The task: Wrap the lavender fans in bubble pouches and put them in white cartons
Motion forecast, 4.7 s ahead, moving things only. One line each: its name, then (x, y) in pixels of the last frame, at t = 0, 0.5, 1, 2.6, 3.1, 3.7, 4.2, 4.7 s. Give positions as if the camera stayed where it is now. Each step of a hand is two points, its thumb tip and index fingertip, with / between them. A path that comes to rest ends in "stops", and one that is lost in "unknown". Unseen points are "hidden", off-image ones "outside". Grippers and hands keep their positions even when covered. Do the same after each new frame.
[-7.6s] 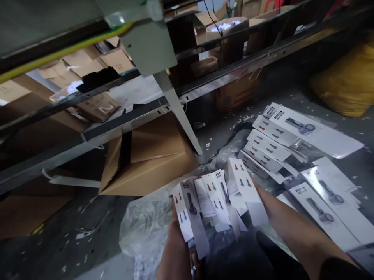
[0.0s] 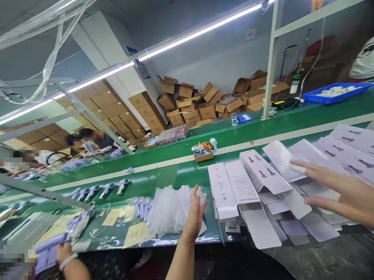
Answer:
white carton: (188, 204) (188, 204) (180, 207) (203, 199) stops
lavender handheld fan: (136, 206) (136, 206) (136, 206) (136, 206) (151, 212) (176, 222) (203, 255) (185, 234)
bubble pouch: hidden hidden hidden hidden hidden (173, 197) (185, 201) (183, 207)
left hand: (193, 198)/(197, 186) (179, 249)/(179, 248) (195, 214)/(198, 210) (141, 209)/(144, 211) unknown

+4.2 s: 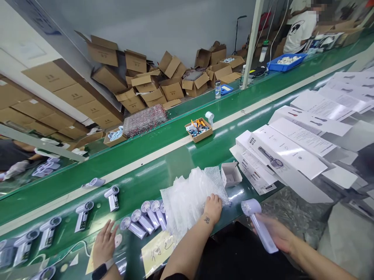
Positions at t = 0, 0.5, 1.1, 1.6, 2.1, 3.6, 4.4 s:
white carton: (231, 174) (231, 174) (231, 174) (231, 174) (231, 174) (236, 172) (198, 148)
lavender handheld fan: (258, 224) (235, 216) (233, 218) (240, 220) (239, 228) (232, 178) (199, 148)
bubble pouch: (215, 185) (215, 191) (210, 188) (216, 189) (209, 197) (231, 176) (199, 147)
left hand: (127, 232)/(133, 228) (220, 206)/(221, 209) (209, 205)/(213, 207) (209, 216)/(216, 213) (216, 218)/(218, 220) (229, 178)/(231, 172) (147, 193)/(152, 193)
right hand: (254, 215)/(253, 215) (237, 216)/(228, 207) (230, 221)/(225, 210) (231, 216)/(227, 206) (234, 218)/(244, 227) (230, 182)/(230, 170) (202, 152)/(200, 141)

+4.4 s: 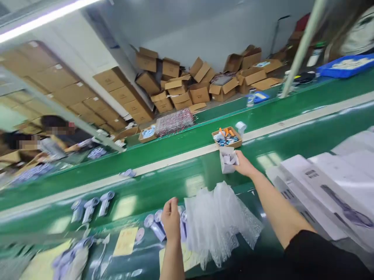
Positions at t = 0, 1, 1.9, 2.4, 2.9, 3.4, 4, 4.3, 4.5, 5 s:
white carton: (228, 160) (244, 159) stops
white carton: hidden (346, 196) (346, 196) (346, 196) (346, 196) (346, 196) (273, 197) (262, 206) (249, 209) (257, 212)
lavender handheld fan: hidden (197, 221) (283, 257) (283, 257) (290, 267) (268, 266) (212, 223) (252, 220) (253, 219) (270, 227)
bubble pouch: hidden (237, 222) (251, 214) (272, 217) (290, 272) (267, 269) (207, 224) (249, 221) (250, 219) (271, 229)
left hand: (176, 201)/(179, 201) (197, 237)/(196, 235) (256, 226)/(258, 231) (258, 245)/(263, 247) (269, 241)/(268, 239) (251, 239)/(245, 239) (194, 214)/(190, 209) (231, 213)/(228, 211) (244, 220)/(243, 220) (255, 223)/(265, 225)
right hand: (234, 167)/(232, 155) (226, 228)/(222, 225) (279, 247)/(268, 236) (272, 236)/(270, 230) (304, 259)/(303, 267) outside (314, 224)/(304, 217) (262, 211)/(261, 212) (265, 211)/(262, 212) (260, 213)/(263, 215)

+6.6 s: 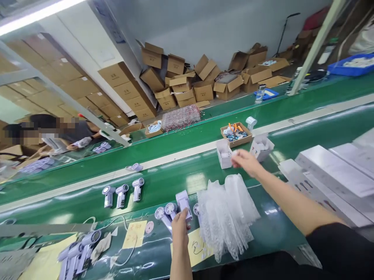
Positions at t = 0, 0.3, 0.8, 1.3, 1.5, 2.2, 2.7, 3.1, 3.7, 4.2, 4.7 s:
white carton: (224, 153) (257, 149) stops
white carton: (330, 171) (330, 171) (330, 171) (330, 171) (330, 171) (330, 171) (330, 171) (330, 171) (334, 172) (300, 187) (271, 205)
lavender handheld fan: hidden (254, 199) (288, 246) (293, 236) (295, 242) (295, 249) (306, 236) (307, 235) (277, 228) (241, 211) (260, 199)
bubble pouch: (243, 198) (252, 200) (266, 202) (271, 206) (264, 204) (269, 215) (298, 247) (304, 237) (286, 236) (239, 210) (259, 199)
right hand: (231, 157)/(231, 158) (253, 191)/(249, 192) (297, 246)/(274, 211) (302, 234)/(284, 219) (296, 232)/(288, 227) (299, 234)/(302, 238) (334, 247)/(323, 217) (324, 255)/(322, 241) outside (342, 220)/(336, 213) (286, 225)/(286, 210)

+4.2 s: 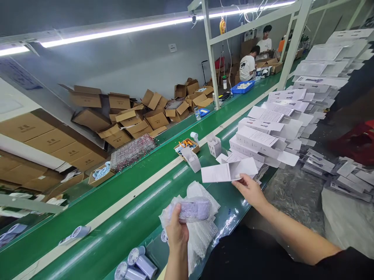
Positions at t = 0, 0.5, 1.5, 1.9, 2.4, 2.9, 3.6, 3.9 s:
white carton: (227, 171) (221, 194) (222, 197) (218, 197) (179, 168) (170, 178) (171, 175) (171, 175)
lavender handheld fan: (192, 211) (204, 193) (221, 195) (220, 197) (181, 167) (169, 177) (170, 173) (170, 173)
lavender handheld fan: (142, 262) (142, 262) (142, 262) (142, 262) (142, 262) (139, 263) (235, 207) (239, 209)
bubble pouch: (188, 211) (202, 193) (219, 195) (218, 197) (180, 167) (169, 177) (170, 172) (170, 172)
left hand: (178, 205)/(175, 203) (198, 191)/(191, 190) (224, 194)/(220, 190) (226, 208)/(222, 195) (142, 275)/(143, 276) (148, 262)/(153, 271) (207, 211)/(207, 207) (198, 204)/(201, 202)
right hand: (234, 180)/(235, 178) (224, 203)/(222, 192) (227, 202)/(221, 188) (226, 203)/(218, 189) (182, 173)/(179, 162) (171, 179)/(168, 170) (228, 200)/(227, 196) (234, 202)/(233, 202)

